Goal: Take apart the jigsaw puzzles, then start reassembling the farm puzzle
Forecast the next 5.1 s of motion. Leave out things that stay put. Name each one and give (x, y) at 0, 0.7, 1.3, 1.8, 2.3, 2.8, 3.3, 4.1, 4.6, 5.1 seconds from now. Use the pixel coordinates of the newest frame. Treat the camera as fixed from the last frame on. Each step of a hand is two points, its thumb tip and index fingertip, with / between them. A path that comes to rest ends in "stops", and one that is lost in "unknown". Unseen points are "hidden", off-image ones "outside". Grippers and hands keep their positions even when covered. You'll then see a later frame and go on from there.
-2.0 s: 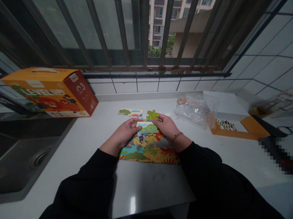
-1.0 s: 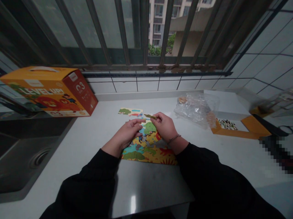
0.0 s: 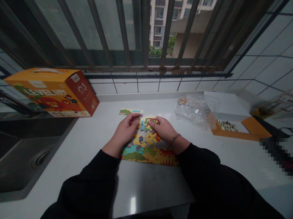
green tree jigsaw piece: (125, 113) (123, 117) (119, 118) (131, 121) (139, 123) (138, 123) (136, 121) hidden hidden hidden
left hand: (139, 121)/(140, 115) (123, 120)/(120, 115) (122, 119)/(115, 116) (131, 119)/(126, 119) (137, 122)/(134, 120) (136, 122)/(132, 121) (135, 122)/(133, 121) (139, 123)/(139, 119) (136, 120)/(135, 119) (138, 120)/(134, 116)
right hand: (147, 122)/(148, 123) (148, 122)/(150, 123) (148, 122)/(150, 123) (151, 117)/(150, 117) (150, 119)/(150, 119) (150, 118)/(151, 118) (154, 116)/(153, 115) (147, 122)/(147, 119) (144, 131)/(141, 125) (145, 128)/(145, 122)

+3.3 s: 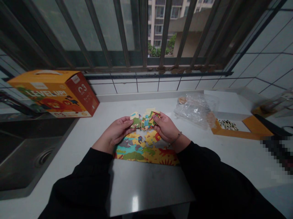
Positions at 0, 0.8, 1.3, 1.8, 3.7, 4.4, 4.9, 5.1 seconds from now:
stack of jigsaw pieces: (151, 119) (149, 121) (143, 126) (145, 124) (151, 120) (157, 118) (149, 126) (149, 121)
left hand: (135, 122)/(132, 121) (138, 122)/(138, 119) (136, 120)/(134, 119) (137, 120)/(133, 116) (142, 129)/(138, 124) (144, 130)/(144, 121) (140, 130)/(143, 128) (142, 128)/(146, 119)
right hand: (152, 116)/(151, 115) (146, 122)/(146, 118) (144, 130)/(140, 125) (144, 127)/(145, 122) (150, 119)/(149, 119) (154, 117)/(155, 116) (145, 134)/(146, 123) (145, 128)/(149, 119)

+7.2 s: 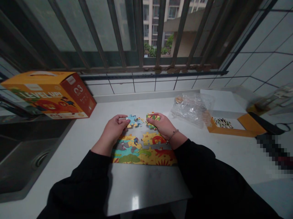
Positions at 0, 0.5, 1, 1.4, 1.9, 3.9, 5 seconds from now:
stack of jigsaw pieces: (153, 119) (152, 120) (152, 120) (152, 120) (146, 124) hidden hidden
light blue jigsaw piece: (132, 121) (137, 121) (140, 123) (138, 124) hidden hidden hidden
left hand: (131, 120)/(127, 118) (135, 121)/(134, 117) (140, 123)/(140, 118) (140, 127)/(136, 121) (140, 125)/(141, 121) (141, 124)/(138, 120) (135, 116)/(132, 115)
right hand: (145, 119)/(149, 117) (146, 118)/(148, 116) (145, 118)/(149, 116) (145, 119)/(149, 114) (140, 126)/(144, 122) unknown

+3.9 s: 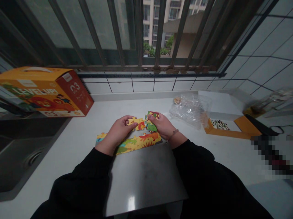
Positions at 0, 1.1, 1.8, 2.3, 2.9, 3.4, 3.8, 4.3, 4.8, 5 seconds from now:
stack of jigsaw pieces: hidden hidden (153, 118) (153, 120) (154, 120) (135, 133) (134, 130) (134, 134) (140, 127) (140, 127)
assembled animal jigsaw puzzle: (135, 143) (135, 143) (135, 143) (135, 143) (135, 143) (135, 143) (135, 143) (135, 143) (125, 146) (124, 145)
teal and grey jigsaw corner section: hidden hidden (103, 146) (103, 146) (103, 146) (103, 146) (103, 146) (103, 146) (111, 145) (110, 140)
left hand: (139, 124)/(136, 120) (133, 116)/(129, 115) (144, 126)/(145, 120) (151, 131)/(147, 125) (126, 138)/(121, 129) (124, 142)/(125, 134) (125, 130)/(127, 125) (126, 118)/(132, 122) (107, 140)/(101, 146) (105, 136)/(101, 141)

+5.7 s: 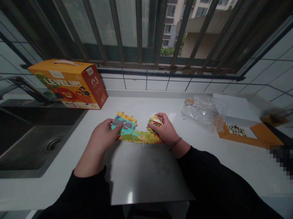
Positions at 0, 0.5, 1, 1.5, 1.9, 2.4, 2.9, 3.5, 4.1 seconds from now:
stack of jigsaw pieces: (155, 123) (161, 119) (161, 120) (161, 120) (160, 120) (160, 121) (152, 128) (151, 130) (153, 126)
assembled animal jigsaw puzzle: (143, 138) (147, 138) (155, 140) stops
teal and grey jigsaw corner section: (125, 127) (126, 128) (127, 130) (131, 133) (133, 132) (132, 133) (136, 138) (138, 137) (137, 145)
left hand: (122, 124)/(119, 127) (122, 123)/(119, 126) (125, 124)/(122, 127) (127, 126)/(124, 133) (128, 124)/(126, 132) (129, 126)/(127, 134) (138, 129)/(136, 135) (140, 131)/(140, 120) (136, 149)/(134, 141)
right hand: (148, 125)/(156, 117) (156, 116)/(164, 113) (156, 116)/(164, 113) (155, 117)/(163, 114) (155, 117)/(162, 114) (154, 117)/(161, 114) (146, 128)/(148, 122) (144, 129)/(145, 123) (147, 124)/(151, 121)

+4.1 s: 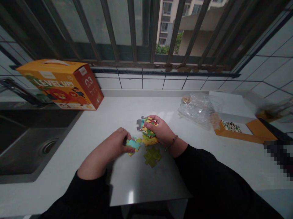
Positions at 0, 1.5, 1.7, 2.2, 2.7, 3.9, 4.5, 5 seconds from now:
stack of jigsaw pieces: (149, 125) (149, 126) (146, 129) (141, 132) (139, 134) (159, 115) (156, 120) (146, 126)
teal and grey jigsaw corner section: (133, 145) (127, 133) (128, 131) hidden hidden hidden hidden hidden
yellow jigsaw piece with green back: (152, 157) (152, 157) (152, 157) (152, 157) (152, 157) (147, 152) (135, 129) hidden
left hand: (132, 149)/(130, 141) (132, 136)/(129, 135) (131, 133)/(130, 134) (132, 137)/(137, 132) (134, 122)/(136, 121) (144, 159)/(146, 147) (131, 130)/(133, 126) (138, 131)/(139, 122)
right hand: (143, 124)/(147, 120) (143, 126)/(147, 119) (139, 137)/(143, 124) (134, 147)/(139, 125) (134, 150)/(135, 126) (151, 120)/(159, 111) (149, 125)/(153, 114) (141, 138)/(146, 121)

